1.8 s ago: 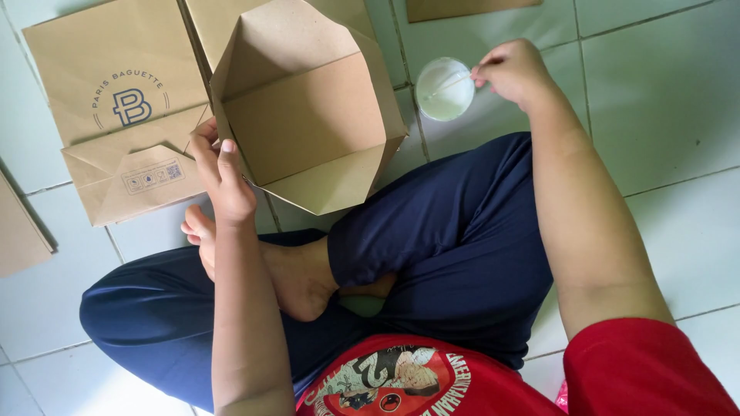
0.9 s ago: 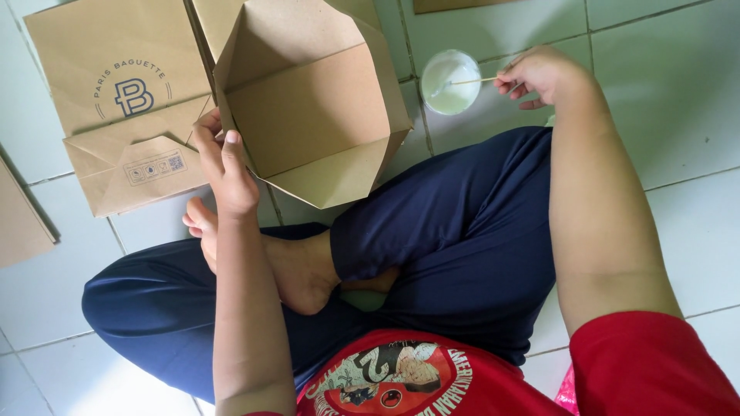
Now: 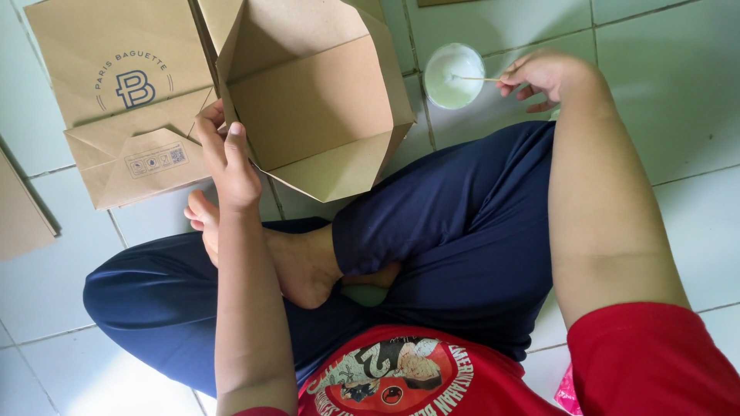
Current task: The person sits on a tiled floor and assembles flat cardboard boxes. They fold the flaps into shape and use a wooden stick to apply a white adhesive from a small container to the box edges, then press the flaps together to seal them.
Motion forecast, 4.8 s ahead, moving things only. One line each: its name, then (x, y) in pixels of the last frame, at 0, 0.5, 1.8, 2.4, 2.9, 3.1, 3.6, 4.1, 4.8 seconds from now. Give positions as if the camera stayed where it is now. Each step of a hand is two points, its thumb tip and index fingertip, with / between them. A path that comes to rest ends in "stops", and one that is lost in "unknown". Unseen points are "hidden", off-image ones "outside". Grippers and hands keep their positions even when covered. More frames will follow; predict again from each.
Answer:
wooden glue stick: (478, 79) (477, 82) (498, 24) (266, 78) (242, 85) (247, 87) (259, 101) (275, 110) (274, 105)
right hand: (500, 81)/(498, 88) (503, 85)/(499, 88) (536, 25)/(539, 21) (290, 57)/(285, 62) (260, 75)/(263, 82) (267, 79)/(267, 84) (274, 89)/(278, 94) (290, 82)/(288, 93) (283, 76)/(284, 81)

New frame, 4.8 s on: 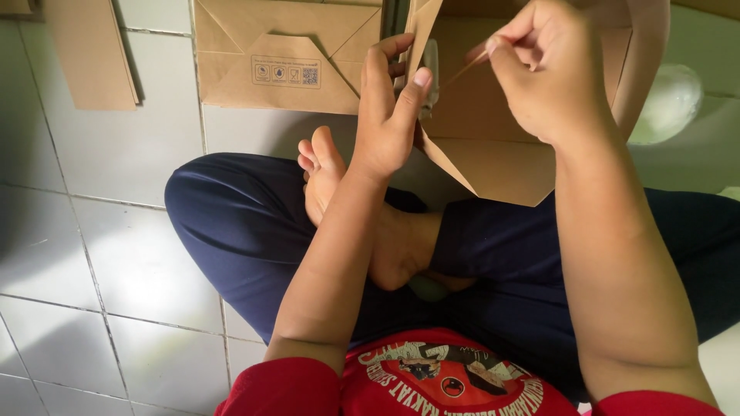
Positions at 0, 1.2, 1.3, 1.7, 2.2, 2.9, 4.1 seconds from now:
wooden glue stick: (465, 69) (479, 40) (477, 44) (476, 59) (478, 46) (481, 39) (471, 75)
right hand: (496, 38)/(498, 47) (522, 12)/(513, 23) (511, 22)/(507, 29) (512, 27)/(507, 34) (513, 25)/(503, 35) (531, 24)/(521, 20) (499, 48)/(497, 55)

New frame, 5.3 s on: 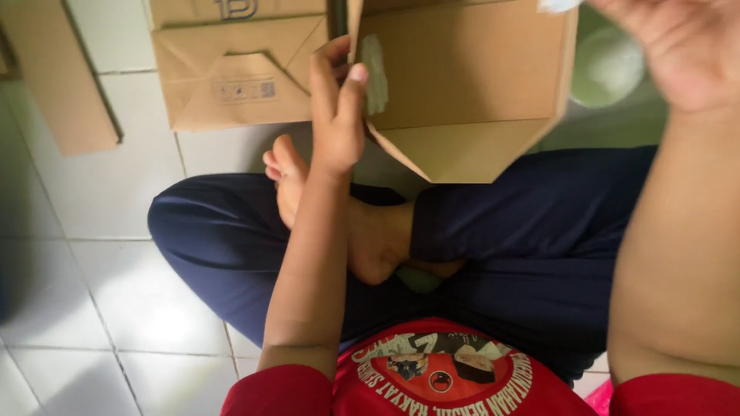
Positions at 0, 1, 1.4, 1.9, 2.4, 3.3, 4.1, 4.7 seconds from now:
open-ended brown paper bag: (462, 64) (439, 62) (434, 65) (428, 64) (430, 59) (442, 73) (437, 77) (437, 77)
wooden glue stick: (573, 2) (599, 58) (605, 65) (625, 55) (678, 10) (467, 21) (458, 60) (459, 27)
left hand: (358, 71)/(350, 42) (355, 75)/(347, 70) (351, 78)/(342, 64) (345, 78)/(336, 60) (342, 76)/(330, 55) (361, 75)/(342, 48) stops
right hand: outside (633, 57)/(629, 45) (658, 33)/(658, 39) (668, 30)/(660, 41) outside outside (493, 20)/(479, 25) (512, 7)/(487, 7)

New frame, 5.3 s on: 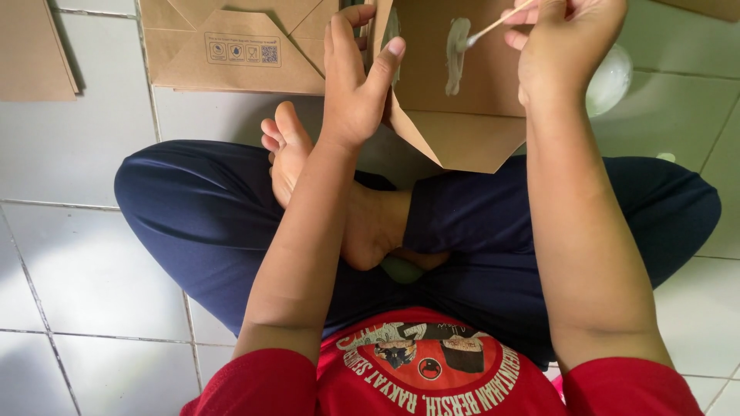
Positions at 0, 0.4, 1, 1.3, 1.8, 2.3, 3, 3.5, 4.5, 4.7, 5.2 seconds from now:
open-ended brown paper bag: (472, 58) (469, 59) (471, 57) (472, 56) (478, 57) (471, 47) (466, 51) (484, 47) (484, 54) stops
wooden glue stick: (498, 22) (493, 21) (494, 34) (491, 9) (528, 29) (667, 43) (651, 79) stops
right hand: outside/(523, 12) (545, 14)/(508, 18) outside/(516, 16) outside outside (701, 66)/(680, 54) (666, 28)/(737, 6) (476, 129)/(457, 3) (486, 120)/outside (486, 122)/outside (483, 121)/(458, 1)

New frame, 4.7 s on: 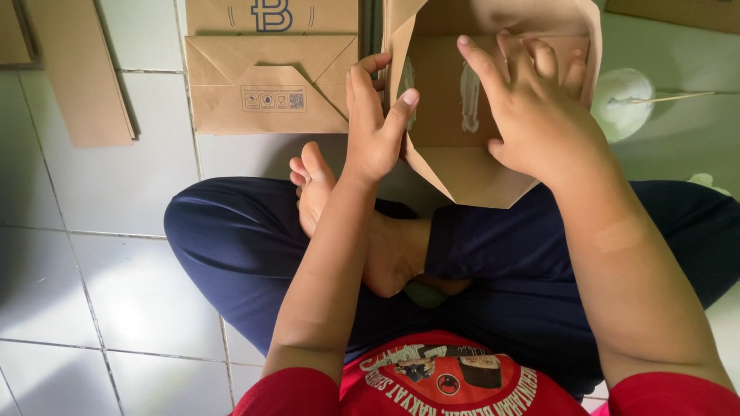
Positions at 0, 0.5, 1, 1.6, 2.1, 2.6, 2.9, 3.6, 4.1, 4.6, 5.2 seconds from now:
open-ended brown paper bag: (490, 90) (487, 92) (487, 92) (488, 93) (489, 92) (491, 94) (482, 95) (474, 94) (475, 90) (479, 86) (480, 74)
left hand: (411, 94)/(388, 64) (410, 95)/(387, 66) (410, 96)/(389, 67) (410, 95)/(388, 66) (410, 94)/(388, 63) (403, 104)/(392, 45) (446, 108)/(438, 43) (444, 106)/(440, 56) (442, 97)/(438, 47) (435, 95)/(438, 47) (421, 92)/(435, 38)
right hand: (496, 149)/(468, 42) (493, 148)/(462, 45) (493, 147)/(461, 47) (493, 146)/(460, 47) (536, 86)/(526, 41) (596, 72)/(612, 35) (526, 88)/(552, 34) (473, 108)/(506, 50) (488, 104)/(511, 49) (608, 57)/(599, 27) (495, 97)/(552, 23)

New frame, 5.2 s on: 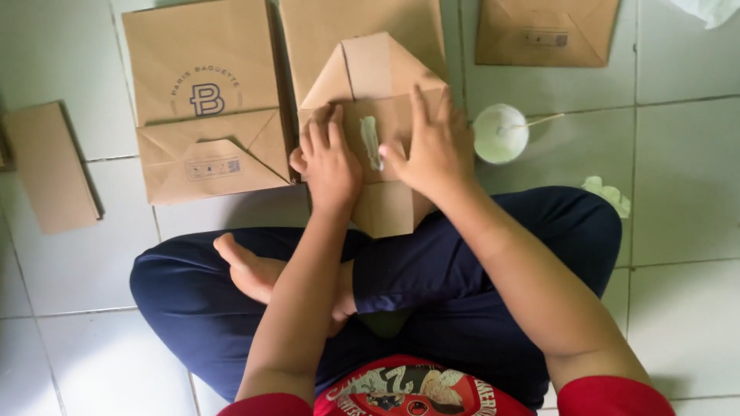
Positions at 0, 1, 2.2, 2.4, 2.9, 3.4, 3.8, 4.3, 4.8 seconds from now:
wooden glue stick: (533, 122) (533, 122) (527, 125) (520, 126) (514, 129) (521, 133) (529, 130) (527, 130) (534, 121)
left hand: (336, 152)/(338, 111) (456, 177)/(449, 135) (450, 173)/(446, 145) (452, 180)/(447, 153) (453, 177)/(450, 151) (452, 179)/(449, 151) (448, 180)/(446, 152) (452, 182)/(447, 151) (460, 179)/(456, 146)
right hand: (393, 149)/(420, 89) (463, 132)/(458, 116) (547, 114)/(543, 126) (536, 118)/(532, 126) (543, 120)/(535, 123) (548, 118)/(541, 130) (548, 119)/(537, 128) (548, 108)/(541, 122) (563, 96)/(568, 108)

